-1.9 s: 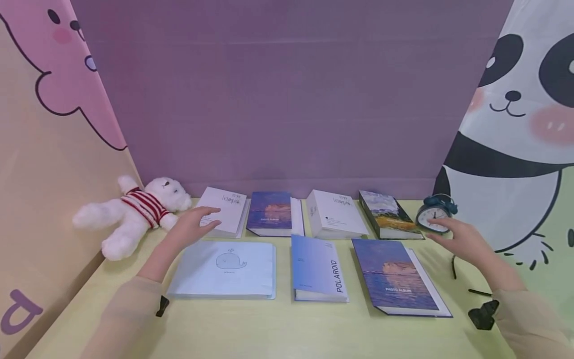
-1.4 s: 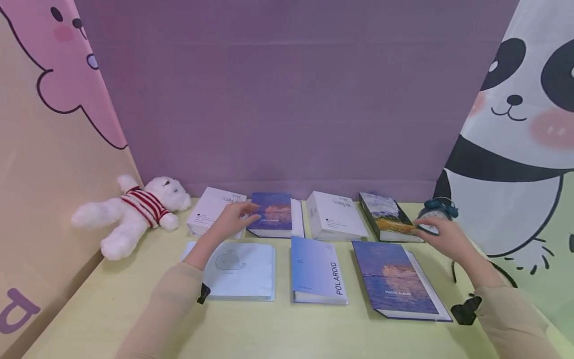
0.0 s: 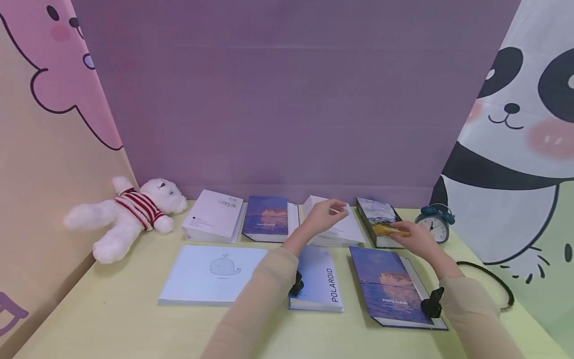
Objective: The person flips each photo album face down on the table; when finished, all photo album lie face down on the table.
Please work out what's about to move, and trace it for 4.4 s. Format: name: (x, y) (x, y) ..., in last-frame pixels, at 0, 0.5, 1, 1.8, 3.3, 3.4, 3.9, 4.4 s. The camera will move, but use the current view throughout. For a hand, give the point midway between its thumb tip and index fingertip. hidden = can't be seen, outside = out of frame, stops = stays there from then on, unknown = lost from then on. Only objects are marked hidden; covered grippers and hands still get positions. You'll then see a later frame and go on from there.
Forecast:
landscape painting photo album: (383, 221) (383, 221) (380, 221) (379, 221) (375, 212) (374, 211) (377, 210) (383, 211)
left hand: (356, 208) (375, 221) (376, 229) (375, 236) (373, 220) (373, 220) (378, 218) (383, 222)
right hand: (397, 229) (389, 231) (386, 233) (387, 234) (389, 216) (388, 215) (388, 206) (401, 209)

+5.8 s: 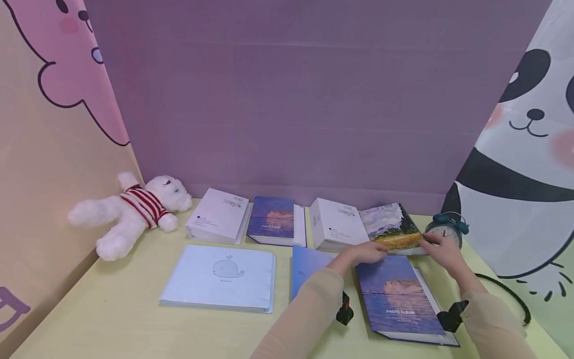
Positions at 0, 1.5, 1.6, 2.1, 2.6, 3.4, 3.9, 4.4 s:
left hand: (396, 249) (376, 224) (370, 222) (345, 214) (331, 219) (329, 233) stops
right hand: (425, 235) (401, 217) (394, 216) (375, 216) (349, 219) (337, 232) (337, 233) (336, 223)

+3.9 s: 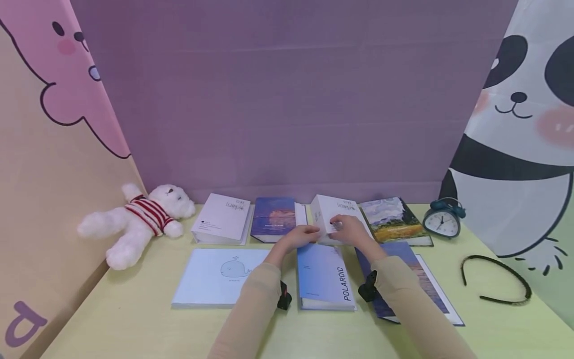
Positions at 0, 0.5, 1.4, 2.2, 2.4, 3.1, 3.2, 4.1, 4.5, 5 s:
thick white photo album: (339, 218) (332, 213) (326, 207) (332, 206) (336, 207) (340, 214) stops
left hand: (330, 229) (328, 226) (329, 214) (332, 218) (334, 223) (329, 227) (328, 227) (329, 230) (330, 227) (318, 215)
right hand: (339, 227) (337, 217) (342, 202) (350, 199) (355, 200) (367, 215) (368, 217) (371, 221) (372, 220) (359, 210)

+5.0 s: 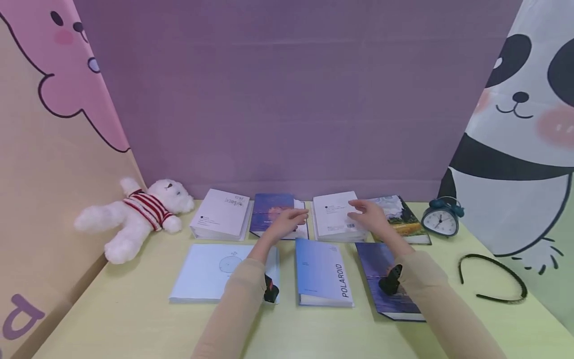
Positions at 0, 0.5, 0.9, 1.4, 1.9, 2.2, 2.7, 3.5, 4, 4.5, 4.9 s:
small purple seascape photo album: (276, 216) (276, 216) (276, 216) (276, 216) (277, 216) (278, 216) (279, 211) (279, 205) (276, 203) stops
left hand: (317, 212) (294, 206) (278, 208) (265, 214) (270, 223) (270, 220) (270, 211) (272, 198) (275, 205) stops
right hand: (358, 208) (328, 206) (308, 210) (300, 219) (301, 226) (303, 227) (303, 225) (288, 212) (287, 204) (286, 204) (286, 199)

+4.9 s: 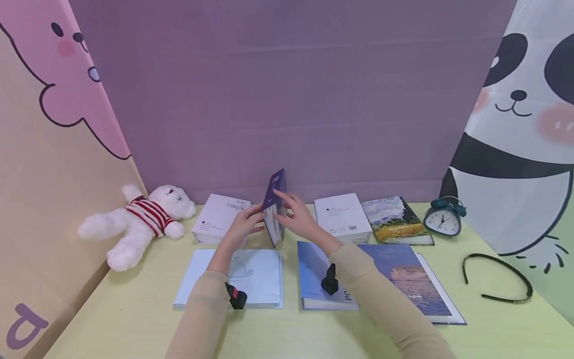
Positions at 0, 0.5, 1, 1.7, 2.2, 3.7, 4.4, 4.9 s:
small purple seascape photo album: (274, 207) (277, 209) (286, 210) (286, 219) stops
left hand: (277, 207) (278, 214) (286, 221) (281, 229) (276, 228) (269, 218) (238, 214) (210, 217)
right hand: (287, 203) (294, 202) (301, 205) (312, 217) (310, 222) (308, 220) (276, 213) (253, 218)

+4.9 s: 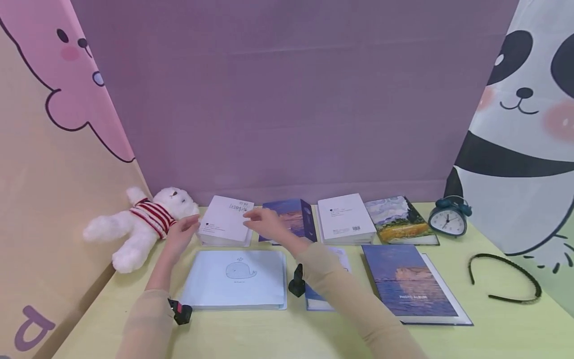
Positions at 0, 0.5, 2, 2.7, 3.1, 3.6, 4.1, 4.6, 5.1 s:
thick white photo album: (226, 220) (226, 221) (220, 216) (215, 211) (216, 211) (217, 212) (227, 212) (230, 216) (228, 221)
left hand: (213, 219) (214, 231) (210, 223) (212, 213) (213, 210) (217, 214) (228, 225) (226, 233) (223, 233)
right hand: (256, 219) (246, 228) (238, 230) (232, 222) (231, 211) (230, 215) (241, 213) (250, 213) (253, 224)

